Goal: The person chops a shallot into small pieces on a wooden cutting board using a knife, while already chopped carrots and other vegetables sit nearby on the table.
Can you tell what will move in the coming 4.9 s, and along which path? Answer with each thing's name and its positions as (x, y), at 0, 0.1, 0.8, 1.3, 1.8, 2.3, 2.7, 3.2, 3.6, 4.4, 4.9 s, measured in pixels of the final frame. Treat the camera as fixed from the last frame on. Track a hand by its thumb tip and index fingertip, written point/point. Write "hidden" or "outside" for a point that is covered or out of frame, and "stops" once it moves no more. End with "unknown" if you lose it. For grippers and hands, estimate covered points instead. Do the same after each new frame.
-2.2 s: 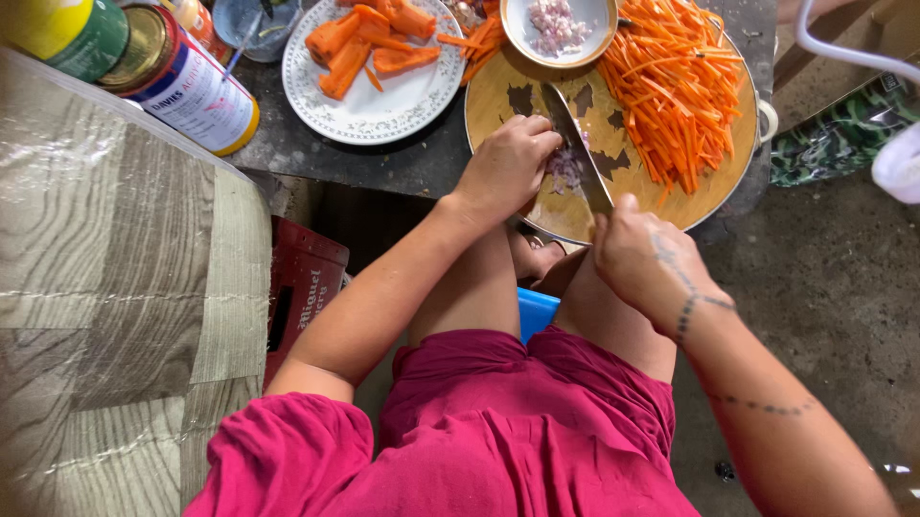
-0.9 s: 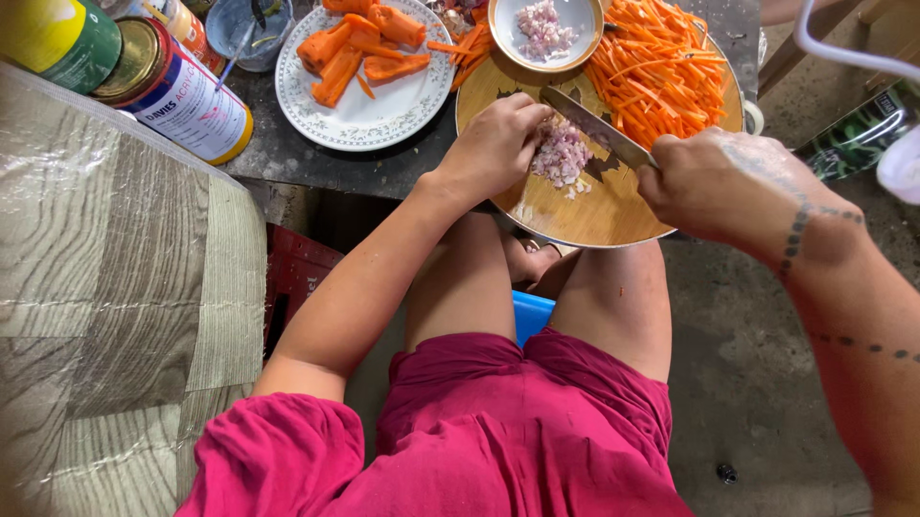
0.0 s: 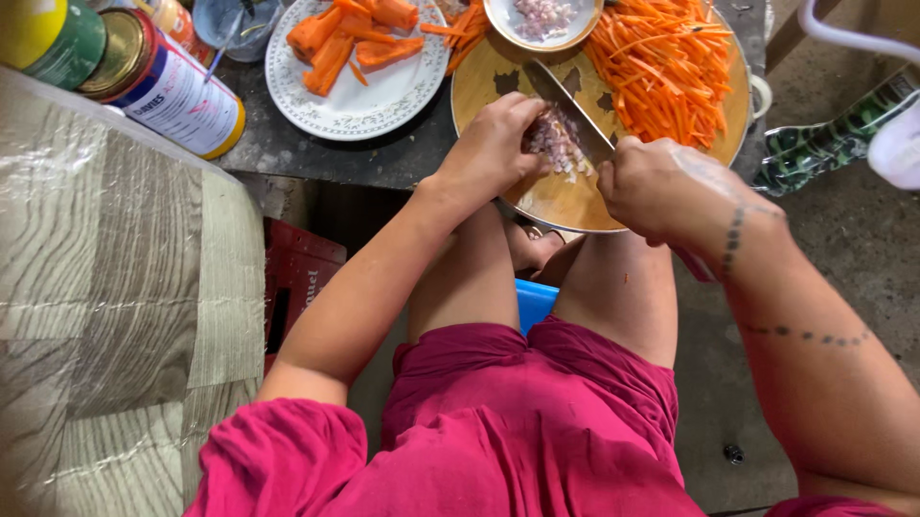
steel kitchen knife: (598, 145) (597, 159) (582, 154) (577, 172) (562, 167) (598, 167) (588, 151) (588, 152) (581, 150) (593, 152) (604, 160)
left hand: (548, 160)/(547, 109) (537, 170)/(536, 116) (542, 152)/(542, 146) (547, 160)/(542, 156) (518, 129)/(524, 96) (552, 142)/(555, 133) (547, 146)/(552, 142) (551, 142)/(548, 135) (516, 123)/(525, 107) (551, 139)/(549, 137) (566, 169)/(549, 133)
right hand: (614, 168)/(641, 195) (619, 193)/(638, 221) (593, 187)/(617, 210) (582, 197)/(608, 213) (569, 195)/(585, 200) (604, 192)/(635, 203) (589, 175)/(616, 189) (604, 188)/(618, 198) (591, 193)/(608, 198) (598, 174)/(628, 188) (610, 189)/(642, 215)

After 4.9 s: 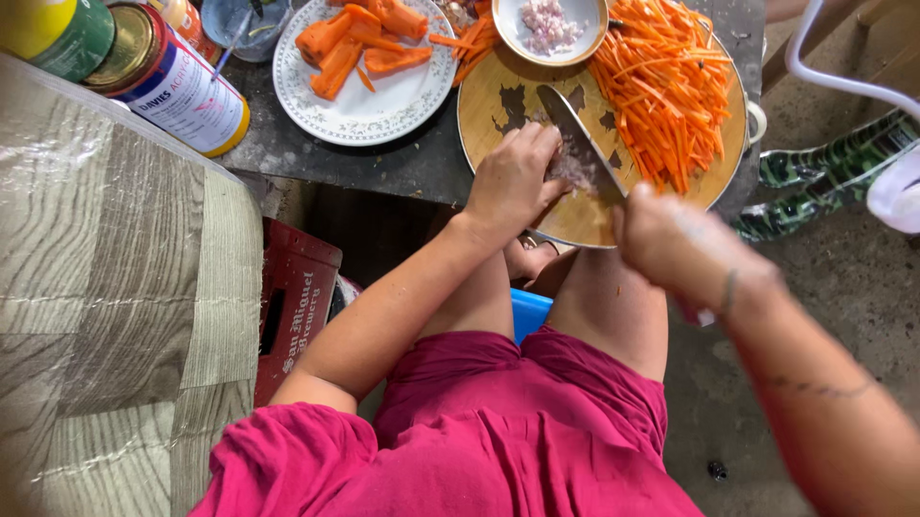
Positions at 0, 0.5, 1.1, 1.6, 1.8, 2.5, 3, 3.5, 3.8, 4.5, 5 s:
steel kitchen knife: (607, 181) (600, 185) (641, 88) (634, 55) (635, 74) (618, 51) (653, 96) (632, 96) (606, 101) (617, 95) (627, 103)
left hand: (568, 187)/(552, 152) (557, 182)/(543, 169) (573, 23)/(574, 23) (570, 81)/(645, 30) (545, 49)/outside (558, 35)/outside (548, 40)/outside outside outside outside outside
right hand: (612, 210)/(642, 236) (597, 212)/(624, 223) (648, 90)/(637, 130) (644, 54)/(633, 90) (650, 73)/(641, 112) (617, 100)/(647, 104) (658, 154)/(688, 152) (639, 160)/(638, 167) (610, 150)/(616, 158) (625, 152)/(628, 155) (635, 153)/(642, 155)

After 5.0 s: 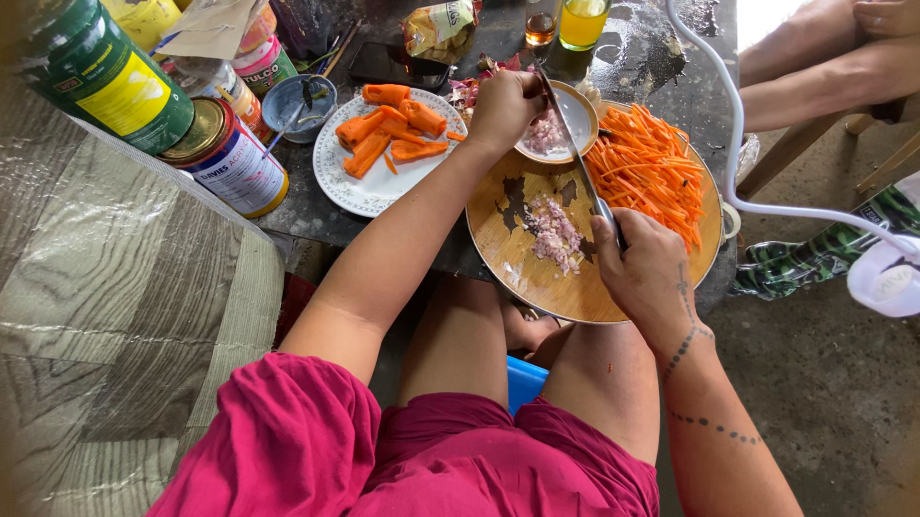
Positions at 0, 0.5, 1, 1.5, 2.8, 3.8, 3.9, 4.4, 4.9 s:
steel kitchen knife: (586, 178) (599, 184) (593, 187) (595, 186) (622, 183) (601, 196) (605, 187) (604, 150) (607, 154)
left hand: (549, 97)/(553, 99) (543, 95)/(556, 87) (533, 98)/(549, 90) (542, 103)/(544, 70) (541, 125)/(579, 104) (508, 111)/(546, 85) (508, 112)/(535, 89) (562, 165)/(608, 128) (529, 114)/(551, 67)
right hand: (595, 217)/(604, 220) (606, 220)/(615, 228) (597, 222)/(604, 229) (601, 221)/(610, 231) (654, 201)/(620, 218) (602, 245)/(623, 233) (606, 236)/(625, 227) (635, 157)/(605, 172) (643, 164)/(607, 181)

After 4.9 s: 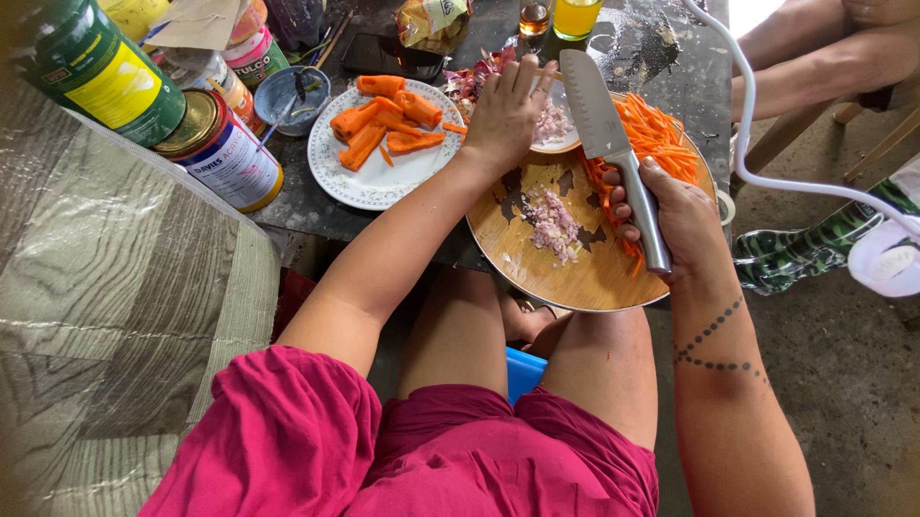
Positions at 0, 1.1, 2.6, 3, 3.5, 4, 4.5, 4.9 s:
steel kitchen knife: (612, 148) (617, 145) (612, 185) (621, 178) (627, 179) (615, 157) (637, 170) (586, 169)
left hand: (532, 107)/(555, 58) (525, 99)/(555, 69) (543, 84)/(562, 78) (567, 119)/(614, 103) (519, 64)/(539, 37) (572, 112)/(603, 87) (563, 69)/(556, 65) (522, 45)/(554, 77)
right hand: (649, 158)/(612, 175) (648, 156)/(614, 177) (624, 238)/(641, 207) (626, 230)/(645, 197) (633, 214)/(645, 204) (655, 176)/(618, 190) (666, 195)/(637, 213) (598, 205)/(602, 209)

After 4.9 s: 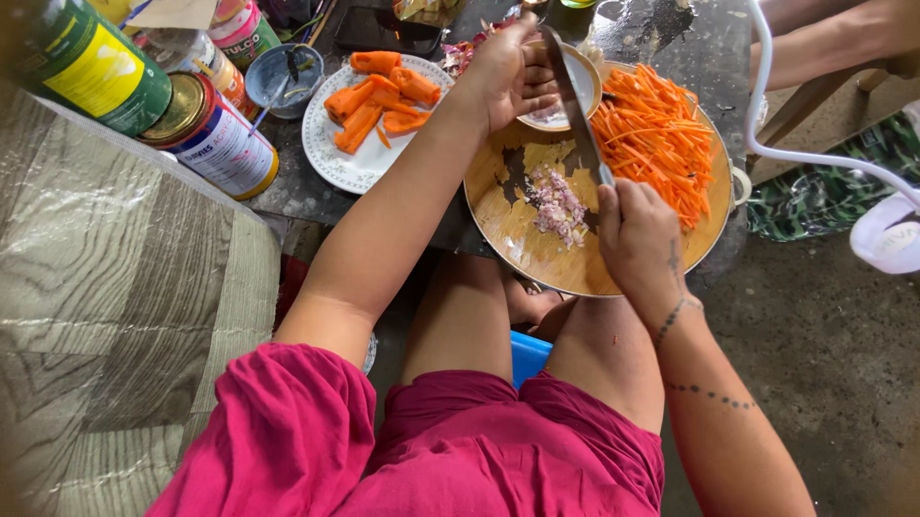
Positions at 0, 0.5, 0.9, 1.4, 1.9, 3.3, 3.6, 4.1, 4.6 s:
steel kitchen knife: (589, 149) (641, 266) (620, 303) (582, 282) (623, 254) (644, 233) (629, 219) (639, 269) (599, 279)
pile of chopped shallot: (556, 204) (557, 210) (554, 217) (551, 206) (581, 181) (544, 202) (544, 202) (544, 202) (537, 214)
left hand: (521, 14)/(555, 49) (548, 226)/(549, 144) (559, 261)/(549, 170) (564, 232)/(557, 180) (545, 109)/(546, 99) (568, 54)/(558, 44) (557, 67)/(544, 65) (565, 84)/(580, 68) (524, 200)/(528, 156)
right hand: (603, 187)/(607, 191) (656, 317)/(669, 273) (628, 352)/(642, 306) (594, 322)/(601, 281) (656, 293)/(645, 257) (659, 280)/(665, 232) (647, 269)/(643, 227) (652, 325)/(658, 279) (624, 341)/(622, 294)

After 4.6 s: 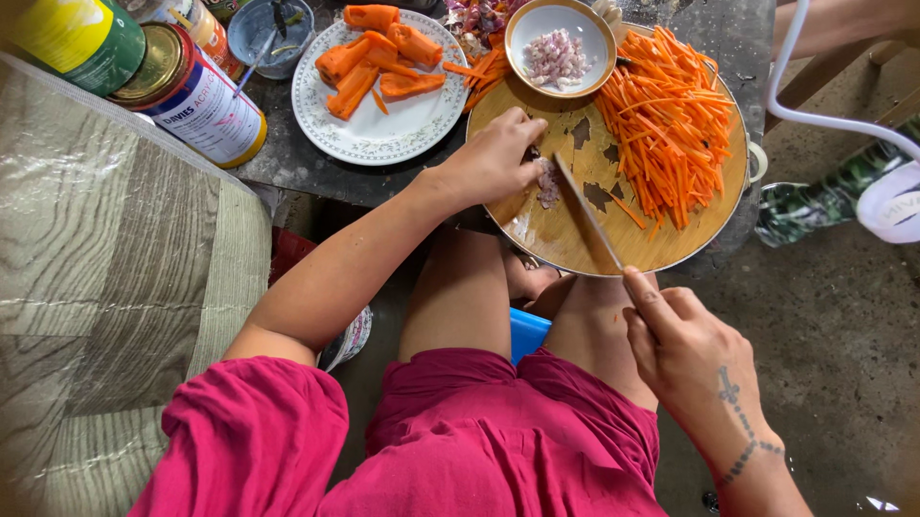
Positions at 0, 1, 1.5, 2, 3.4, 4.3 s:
steel kitchen knife: (609, 253) (626, 270) (592, 277) (573, 263) (668, 165) (688, 167)
pile of chopped shallot: (546, 182) (543, 184) (543, 181) (541, 165) (570, 67) (570, 67)
left hand: (532, 168)/(538, 120) (546, 213)/(541, 155) (547, 210)/(538, 166) (548, 189)/(556, 150) (544, 41)/(591, 8) outside
right hand: (632, 317)/(633, 269) (624, 332)/(643, 275) (602, 330)/(612, 284) (595, 305)/(595, 268) (704, 199)/(688, 168) (687, 232)/(709, 181)

